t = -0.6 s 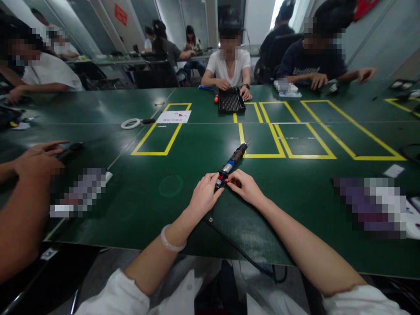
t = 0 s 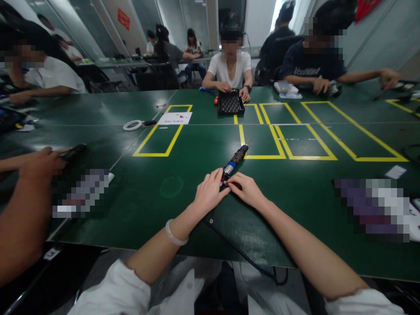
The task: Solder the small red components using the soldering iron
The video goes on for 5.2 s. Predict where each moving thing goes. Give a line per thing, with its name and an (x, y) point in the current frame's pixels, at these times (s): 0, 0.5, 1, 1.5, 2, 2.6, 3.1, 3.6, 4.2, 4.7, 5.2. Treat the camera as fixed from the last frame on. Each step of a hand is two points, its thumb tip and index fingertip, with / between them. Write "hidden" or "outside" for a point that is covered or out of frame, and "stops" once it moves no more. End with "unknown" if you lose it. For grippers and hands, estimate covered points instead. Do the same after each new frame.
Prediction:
black corded tool with blue band: (232, 164) (232, 163) (197, 158) (147, 158) (141, 159) stops
small red component: (225, 183) hidden hidden hidden hidden (212, 178) (226, 183) stops
left hand: (229, 188)/(224, 169) (229, 183)/(227, 168) (195, 173)/(190, 161) (146, 174)/(138, 165) (140, 175)/(133, 174) (214, 172)/(217, 171) (226, 187)/(227, 178) (226, 186)/(226, 184) (227, 186)/(228, 184) (222, 182)/(223, 175) (145, 176)/(131, 166)

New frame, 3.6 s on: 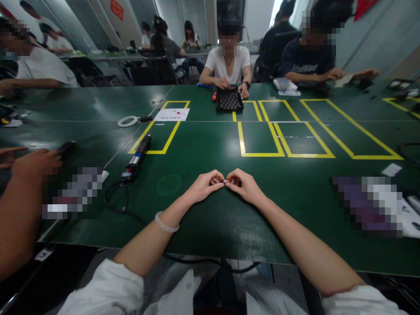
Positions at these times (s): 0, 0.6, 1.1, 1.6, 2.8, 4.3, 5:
black corded tool with blue band: (137, 157) (137, 157) (137, 157) (138, 156) (203, 159) (231, 162) (165, 154)
left hand: (224, 184)/(225, 182) (226, 185)/(227, 182) (220, 180)/(221, 173) (141, 174)/(126, 164) (198, 185)/(195, 175) (228, 181)/(225, 165) (165, 170)/(158, 159)

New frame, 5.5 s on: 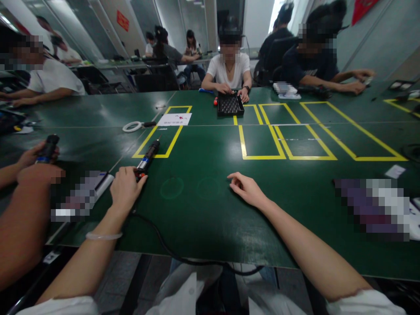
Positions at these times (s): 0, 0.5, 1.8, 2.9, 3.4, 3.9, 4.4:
black corded tool with blue band: (146, 160) (146, 161) (146, 161) (146, 161) (146, 160) (176, 161) (217, 163)
small red component: hidden (167, 174) (229, 182) stops
left hand: (146, 175)/(138, 170) (170, 169)/(169, 168) (229, 185)/(230, 181) (201, 171)/(200, 163) (143, 181)/(135, 177) unknown

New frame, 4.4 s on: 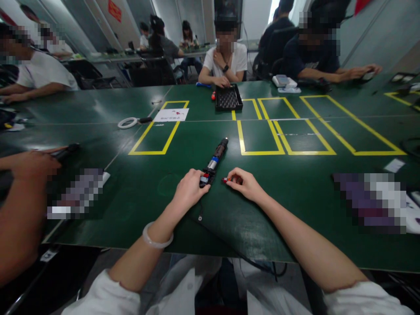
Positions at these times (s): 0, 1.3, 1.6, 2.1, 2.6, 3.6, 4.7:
black corded tool with blue band: (215, 159) (230, 159) (210, 153) (157, 152) (147, 152) stops
left hand: (208, 185)/(204, 179) (227, 179)/(225, 163) (208, 172)/(205, 158) (158, 167)/(152, 158) (149, 168)/(143, 167) (225, 186)/(226, 173) (226, 182)/(224, 177)

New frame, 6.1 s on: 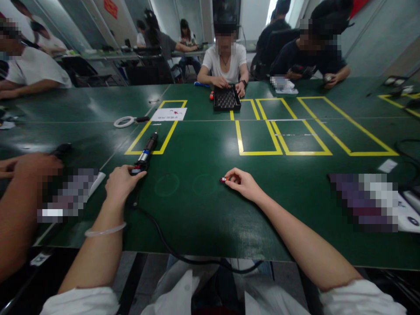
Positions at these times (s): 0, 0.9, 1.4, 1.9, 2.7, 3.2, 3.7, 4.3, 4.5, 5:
black corded tool with blue band: (145, 153) (190, 159) (227, 163) (227, 163) (223, 158) (171, 152) (132, 154) stops
small red component: (223, 179) (222, 180) (224, 182) (221, 183) hidden hidden hidden hidden (161, 164) (221, 185)
left hand: (148, 171)/(138, 172) (188, 184)/(183, 177) (220, 189)/(217, 182) (220, 189)/(218, 179) (217, 178)/(211, 172) (168, 168)/(161, 163) (132, 170)/(122, 168) (131, 168)/(123, 169) (163, 167)/(162, 165) (224, 186)/(227, 174)

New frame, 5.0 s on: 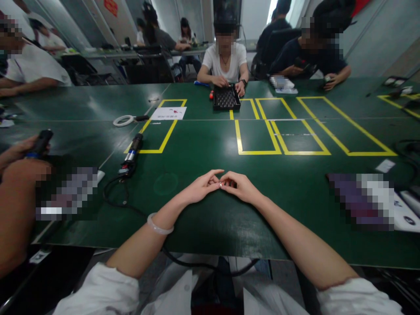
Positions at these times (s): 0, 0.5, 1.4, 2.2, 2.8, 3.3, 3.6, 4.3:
black corded tool with blue band: (131, 154) (131, 154) (131, 154) (131, 154) (162, 156) (196, 158) (221, 159) (227, 162)
left hand: (222, 185)/(225, 173) (221, 186)/(220, 183) (220, 185)/(220, 183) (136, 170)/(125, 168) unknown

